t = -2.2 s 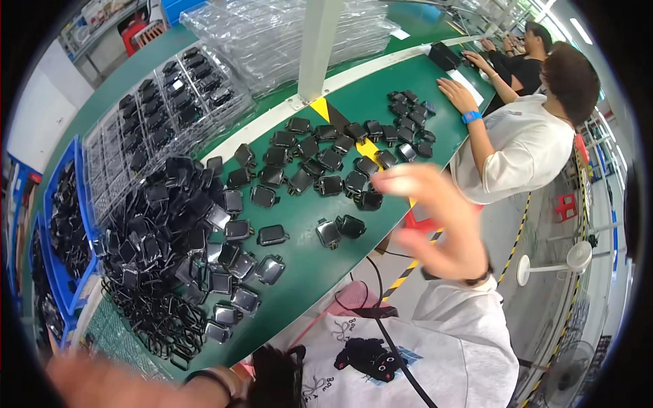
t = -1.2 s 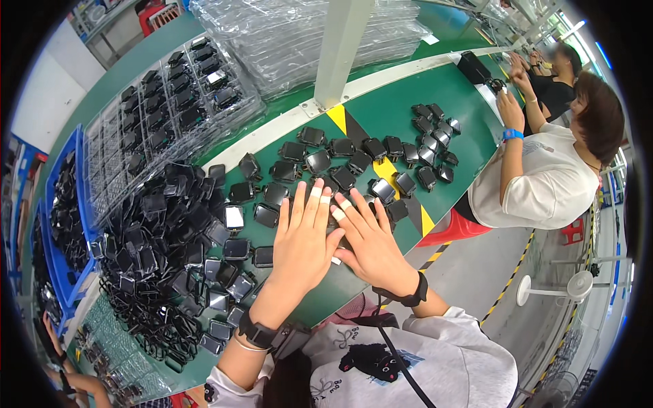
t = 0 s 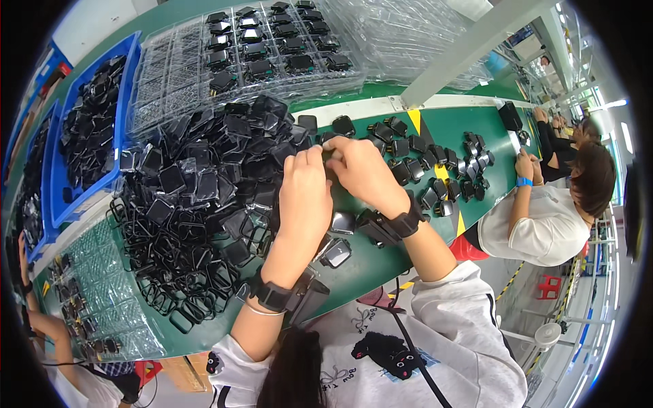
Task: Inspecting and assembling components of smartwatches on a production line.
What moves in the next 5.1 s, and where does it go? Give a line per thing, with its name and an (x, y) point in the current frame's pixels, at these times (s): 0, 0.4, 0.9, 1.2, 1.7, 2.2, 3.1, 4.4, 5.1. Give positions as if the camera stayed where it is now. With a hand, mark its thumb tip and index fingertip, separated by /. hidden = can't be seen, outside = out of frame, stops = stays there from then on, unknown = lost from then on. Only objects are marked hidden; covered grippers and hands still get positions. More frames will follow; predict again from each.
black smartwatch body: hidden hidden (321, 173) (327, 168) (248, 225) (206, 256) (231, 267) (198, 255) (233, 259)
black bezel ring: hidden hidden hidden hidden hidden hidden (235, 264) (204, 254) (236, 258)
left hand: (325, 184)/(319, 151) (321, 184)/(318, 167) (323, 184)/(320, 157) (330, 183)/(323, 148) (243, 228)/(226, 196) (214, 269)/(190, 233) (237, 275)/(217, 240) (195, 271)/(185, 243) (246, 280)/(222, 238)
right hand: (335, 163)/(330, 149) (339, 168)/(335, 157) (426, 248)/(424, 248) (388, 236)/(393, 232) (447, 240)/(447, 239) (295, 234)/(282, 225) (259, 270)/(227, 250) (257, 280)/(259, 284) (250, 267)/(244, 244)

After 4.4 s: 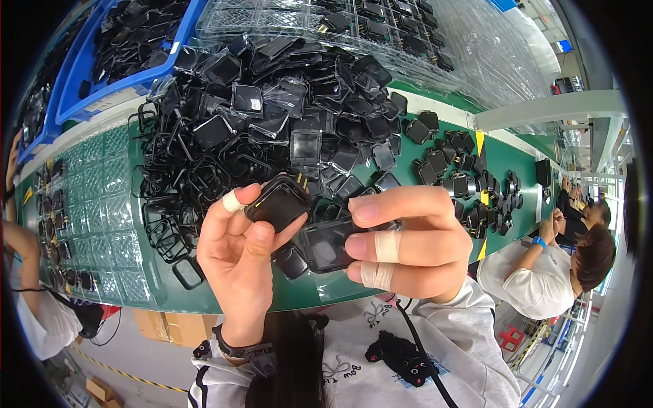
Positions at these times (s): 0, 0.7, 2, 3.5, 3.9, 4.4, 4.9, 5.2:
black smartwatch body: (279, 204) (323, 221) (330, 225) (356, 232) (346, 231) (345, 250) (381, 274) (382, 257)
black bezel ring: (279, 204) (323, 221) (331, 225) (356, 232) hidden hidden hidden hidden
translucent dark watch cover: (329, 245) hidden (349, 263) (356, 232) (346, 231) (345, 250) (381, 274) (382, 257)
left hand: (260, 224)/(251, 182) (315, 249)/(307, 191) (321, 276)/(323, 251) (353, 261)/(349, 198) (351, 253)/(338, 204) (351, 263)/(332, 236) (377, 268)/(376, 248) (384, 257)/(387, 244)
right hand: (348, 255)/(366, 263) (342, 237)/(355, 209) (374, 274)/(383, 283) (370, 226)/(381, 208) (361, 226)/(371, 205) (347, 269)/(357, 237) (404, 269)/(415, 220) (428, 257)/(443, 222)

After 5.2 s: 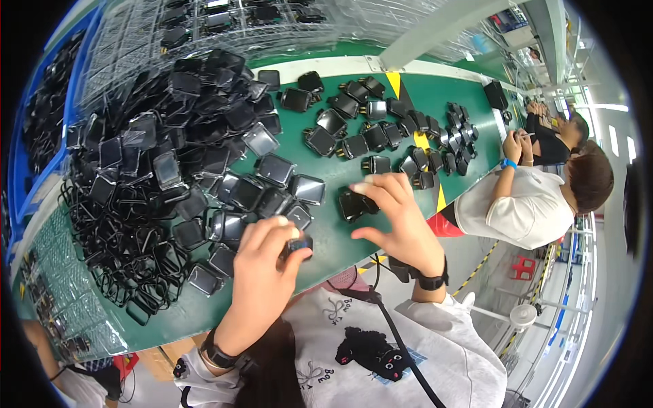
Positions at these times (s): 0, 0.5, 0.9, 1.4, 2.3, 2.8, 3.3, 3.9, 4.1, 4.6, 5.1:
black smartwatch body: (352, 204) (220, 230) (138, 229) (131, 233) (177, 219) (183, 235) (146, 231) (188, 235) (201, 237) (215, 240) (217, 241)
black bezel ring: hidden hidden hidden (173, 198) (179, 236) (172, 239) (135, 234) (169, 241) (181, 244) (198, 246) hidden
translucent dark watch cover: hidden hidden hidden hidden hidden hidden (186, 188) (224, 287) (234, 297) (215, 240) (217, 241)
left hand: (300, 247)/(294, 233) (190, 229)/(217, 197) (119, 246)/(119, 213) (120, 251)/(111, 221) (179, 254)/(152, 201) (180, 251)/(153, 218) (134, 250)/(121, 218) (194, 282)/(150, 211) (200, 282)/(157, 213) (218, 269)/(186, 205) (219, 265)/(187, 213)
right hand: (360, 230)/(359, 187) (276, 223)/(246, 179) (209, 187)/(195, 171) (183, 198)/(174, 185) (195, 212)/(184, 207) (182, 206)/(168, 198) (197, 186)/(183, 188) (218, 273)/(208, 283) (228, 285)/(225, 289) (219, 240)/(193, 216) (223, 255)/(201, 223)

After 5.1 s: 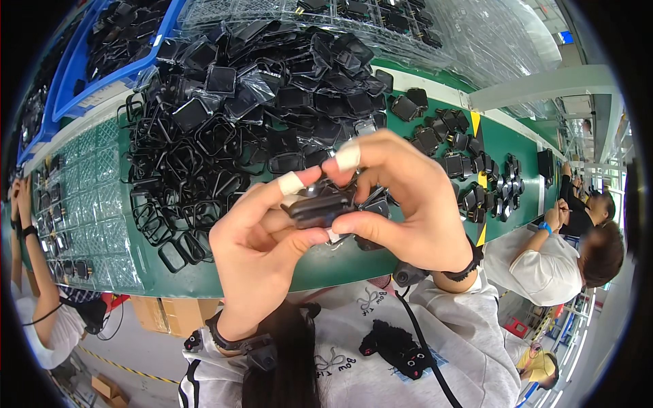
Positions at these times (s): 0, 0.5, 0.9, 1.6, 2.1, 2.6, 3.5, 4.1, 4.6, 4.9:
black smartwatch body: (319, 209) (323, 228) (341, 234) (368, 221) (371, 242) stops
black smartwatch body: (415, 152) (415, 152) (415, 152) (415, 152) (415, 152) (361, 168) (273, 194) (187, 190) (242, 178) (260, 179)
translucent dark watch cover: (319, 209) (323, 228) (341, 234) (368, 221) (371, 242) stops
black bezel ring: hidden hidden hidden hidden hidden hidden (273, 194) (188, 190) (243, 178) (260, 179)
translucent dark watch cover: hidden hidden hidden hidden hidden hidden hidden hidden (296, 165) (346, 205)
left hand: (326, 231)/(310, 171) (334, 238)/(315, 212) (356, 250)/(342, 220) (364, 229)/(370, 208) (361, 211)/(364, 191) (345, 213)/(327, 152) (258, 207)/(269, 162) (182, 203)/(175, 161) (234, 188)/(229, 150) (253, 190)/(246, 149)
right hand: (339, 223)/(337, 185) (334, 240)/(348, 216) (347, 257)/(366, 223) (383, 232)/(395, 217) (415, 192)/(422, 164) (366, 177)/(372, 145) (302, 213)/(291, 188) (302, 175)/(293, 153) (331, 179)/(322, 167) (354, 203)/(351, 207)

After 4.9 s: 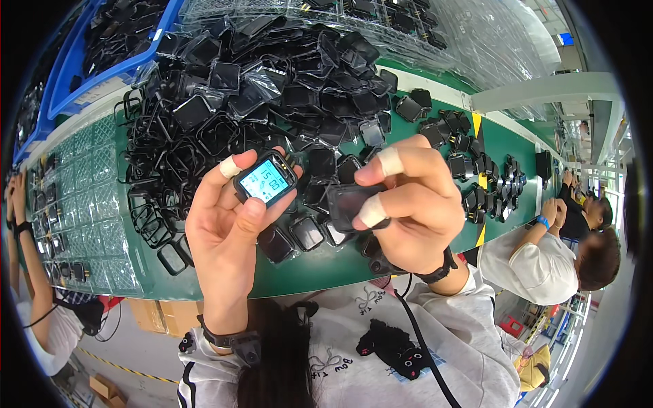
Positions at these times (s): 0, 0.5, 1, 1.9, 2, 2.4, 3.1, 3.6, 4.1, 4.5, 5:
black smartwatch body: (266, 181) (287, 182) (325, 204) (339, 222) (341, 223) (373, 237) (377, 221) (422, 208) stops
black smartwatch body: (432, 138) (432, 138) (432, 138) (432, 138) (432, 138) (432, 138) (432, 138) (404, 172) (362, 173) (232, 191) (298, 198)
black bezel ring: (266, 181) (288, 182) (326, 205) hidden hidden hidden hidden hidden hidden hidden hidden
translucent dark watch cover: (353, 207) (344, 221) (324, 204) (338, 222) (339, 223) (370, 237) (375, 221) (422, 208) stops
left hand: (260, 192)/(252, 149) (286, 199)/(271, 151) (325, 233)/(323, 170) (341, 233)/(328, 208) (343, 233)/(331, 211) (386, 251)/(381, 215) (376, 221)/(381, 213) (406, 179)/(404, 157) (361, 168)/(365, 140) (249, 208)/(228, 165) (305, 204)/(297, 159)
right hand: (363, 205)/(361, 211) (347, 217)/(353, 210) (340, 212)/(349, 181) (340, 224)/(357, 208) (339, 228)/(357, 211) (374, 250)/(396, 220) (391, 233)/(408, 211) (430, 174)/(447, 137) (408, 174)/(405, 134) (318, 187)/(314, 179) (297, 168)/(292, 155)

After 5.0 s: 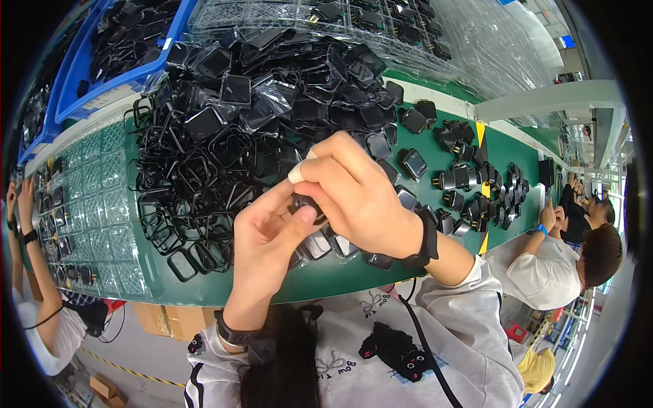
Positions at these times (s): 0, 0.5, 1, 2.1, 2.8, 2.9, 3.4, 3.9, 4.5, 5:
black smartwatch body: (307, 209) (322, 214) (296, 192) (334, 224) (341, 232) (338, 233) (344, 243) (375, 256) (357, 262) (345, 259)
black smartwatch body: (414, 120) (414, 120) (414, 120) (414, 120) (414, 120) (414, 120) (414, 120) (414, 120) (412, 118) (275, 227)
black bezel ring: (309, 209) (322, 214) (295, 192) (333, 224) (341, 231) (337, 233) hidden hidden hidden hidden
translucent dark watch cover: hidden hidden hidden (360, 273) (342, 232) (339, 234) (344, 243) (375, 256) (357, 262) (345, 259)
left hand: (315, 216)/(307, 171) (304, 216)/(298, 165) (279, 195)/(284, 163) (329, 245)/(327, 195) (345, 258)/(339, 193) (343, 252)/(336, 190) (341, 246)/(336, 222) (378, 258)/(369, 241) (351, 267)/(357, 250) (282, 243)/(273, 198)
right hand: (307, 181)/(303, 170) (331, 186)/(315, 164) (363, 222)/(341, 204) (379, 275)/(379, 263) (355, 232)/(357, 207) (353, 232)/(356, 208) (348, 256)/(364, 233) (367, 264)/(385, 246) (414, 132)/(415, 101) (312, 160)/(307, 141)

